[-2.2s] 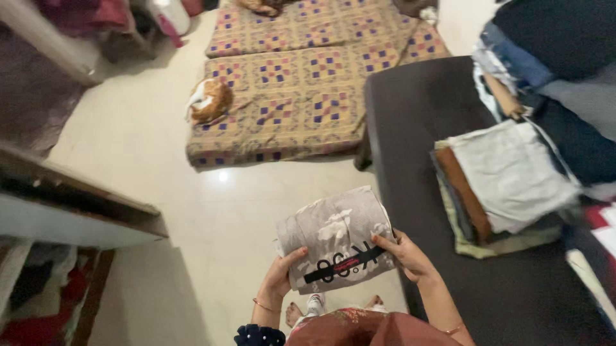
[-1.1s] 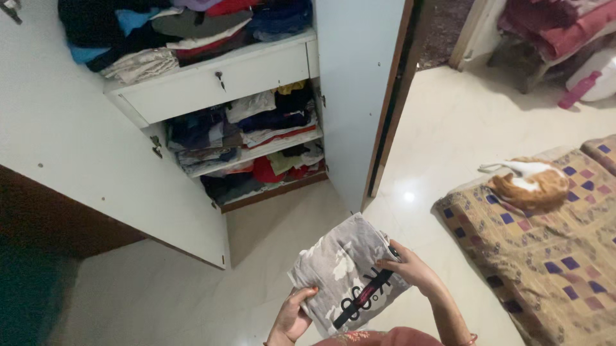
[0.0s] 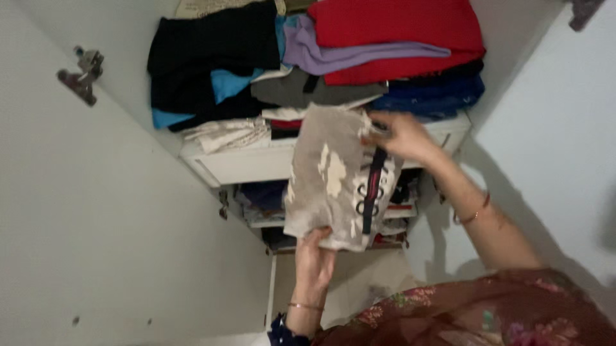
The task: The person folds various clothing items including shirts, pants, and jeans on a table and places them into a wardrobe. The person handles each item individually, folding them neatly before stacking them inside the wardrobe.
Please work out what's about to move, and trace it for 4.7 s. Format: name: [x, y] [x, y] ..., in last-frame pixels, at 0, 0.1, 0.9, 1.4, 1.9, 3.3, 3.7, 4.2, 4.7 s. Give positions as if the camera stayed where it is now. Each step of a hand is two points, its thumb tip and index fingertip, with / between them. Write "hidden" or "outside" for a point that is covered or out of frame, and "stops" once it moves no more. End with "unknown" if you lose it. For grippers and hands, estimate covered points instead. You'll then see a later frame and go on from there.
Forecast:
grey camouflage printed T-shirt: [342, 178] [329, 139] [296, 61] [301, 65] [309, 72] hidden hidden hidden hidden
left hand: [325, 230]/[317, 211] [317, 190]/[315, 176] [276, 70]/[257, 44] [300, 19]/[295, 7] [305, 26]/[298, 17] outside outside outside unknown
right hand: [362, 140]/[366, 117] [351, 97]/[353, 75] [301, 16]/[304, 10] [306, 16]/outside [309, 26]/[314, 11] outside outside unknown

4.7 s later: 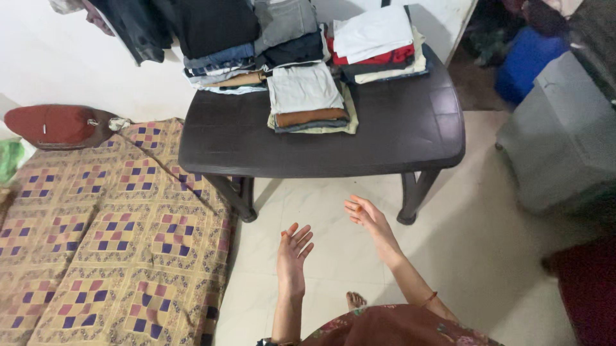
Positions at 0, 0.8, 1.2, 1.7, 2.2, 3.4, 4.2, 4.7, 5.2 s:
folded stack of white, patterned and brown clothes: [305, 94] [305, 94] [330, 23] [348, 36] [362, 84] [369, 119] [286, 331] outside outside
left hand: [283, 234]/[298, 224] [305, 135]/[314, 136] [319, 139]/[331, 143] [304, 138]/[322, 137] [303, 123]/[316, 125] [349, 165]/[341, 165] outside outside outside
right hand: [362, 207]/[353, 197] [326, 121]/[319, 90] [327, 102]/[318, 90] [374, 121]/[355, 111] [389, 163]/[395, 145] [392, 157]/[389, 145] [287, 281]/[265, 281] outside outside

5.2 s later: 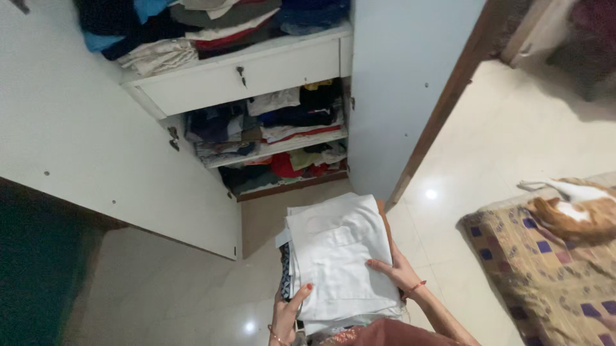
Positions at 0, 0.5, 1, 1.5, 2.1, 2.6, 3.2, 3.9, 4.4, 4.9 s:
folded stack of white, patterned and brown clothes: [339, 259] [256, 145] outside outside outside outside outside outside hidden hidden
left hand: [308, 288]/[298, 276] [235, 178]/[229, 175] outside outside outside outside outside outside [340, 87]/[365, 84] [370, 265]/[394, 283]
right hand: [369, 263]/[381, 232] [282, 139]/[289, 119] outside outside outside outside outside outside [350, 154]/[378, 150] outside

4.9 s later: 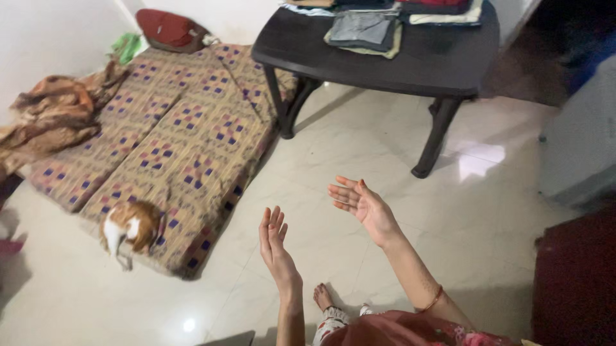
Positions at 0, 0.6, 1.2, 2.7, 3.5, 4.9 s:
folded stack topped by checked shirt: [364, 32] [364, 32] [364, 32] [397, 61] [378, 77] [390, 255]
left hand: [270, 226]/[267, 208] [305, 119]/[312, 114] [359, 65]/[367, 66] [379, 51]/[361, 57] [366, 76]/[356, 83] [423, 258]/[417, 264]
right hand: [362, 180]/[336, 180] [413, 105]/[391, 108] [438, 63]/[422, 69] [419, 58]/[440, 67] [410, 68]/[414, 63] [358, 229]/[349, 241]

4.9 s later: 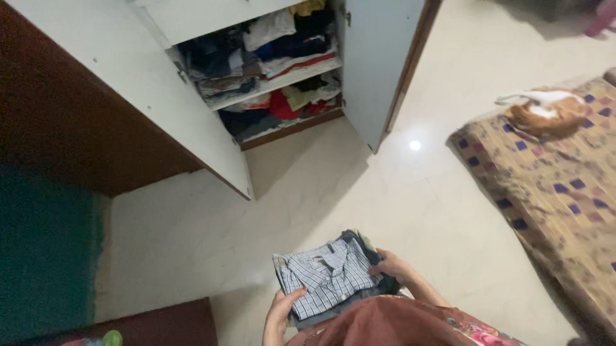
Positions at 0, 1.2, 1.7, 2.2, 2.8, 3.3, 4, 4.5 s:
folded stack topped by checked shirt: [329, 277] [198, 48] outside outside outside outside stops
left hand: [304, 291]/[305, 285] [189, 83]/[192, 91] outside unknown
right hand: [369, 273]/[367, 258] [237, 49]/[242, 39] outside unknown

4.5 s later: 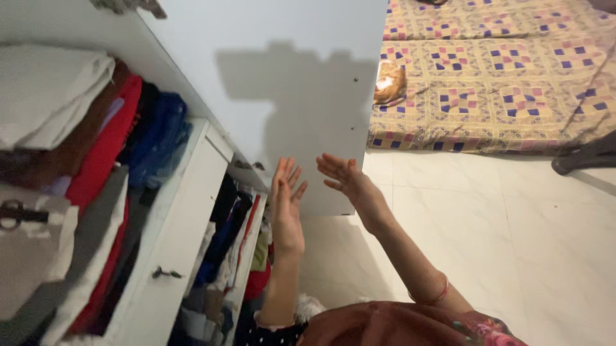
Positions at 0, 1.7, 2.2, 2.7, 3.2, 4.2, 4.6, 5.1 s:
grey camouflage printed T-shirt: [34, 240] outside [228, 219] [249, 216] [244, 209] [199, 201] [33, 184] outside
lavender garment: [58, 185] [58, 185] [58, 185] outside [19, 206] stops
left hand: [278, 181]/[280, 158] outside [75, 226]/[57, 217] outside outside/[9, 217] outside outside outside
right hand: [353, 161]/[324, 156] [62, 192]/[49, 198] [204, 183]/[202, 195] [247, 184]/[249, 194] [253, 185]/[245, 189] [191, 175]/[188, 184] [31, 146]/[41, 152] outside

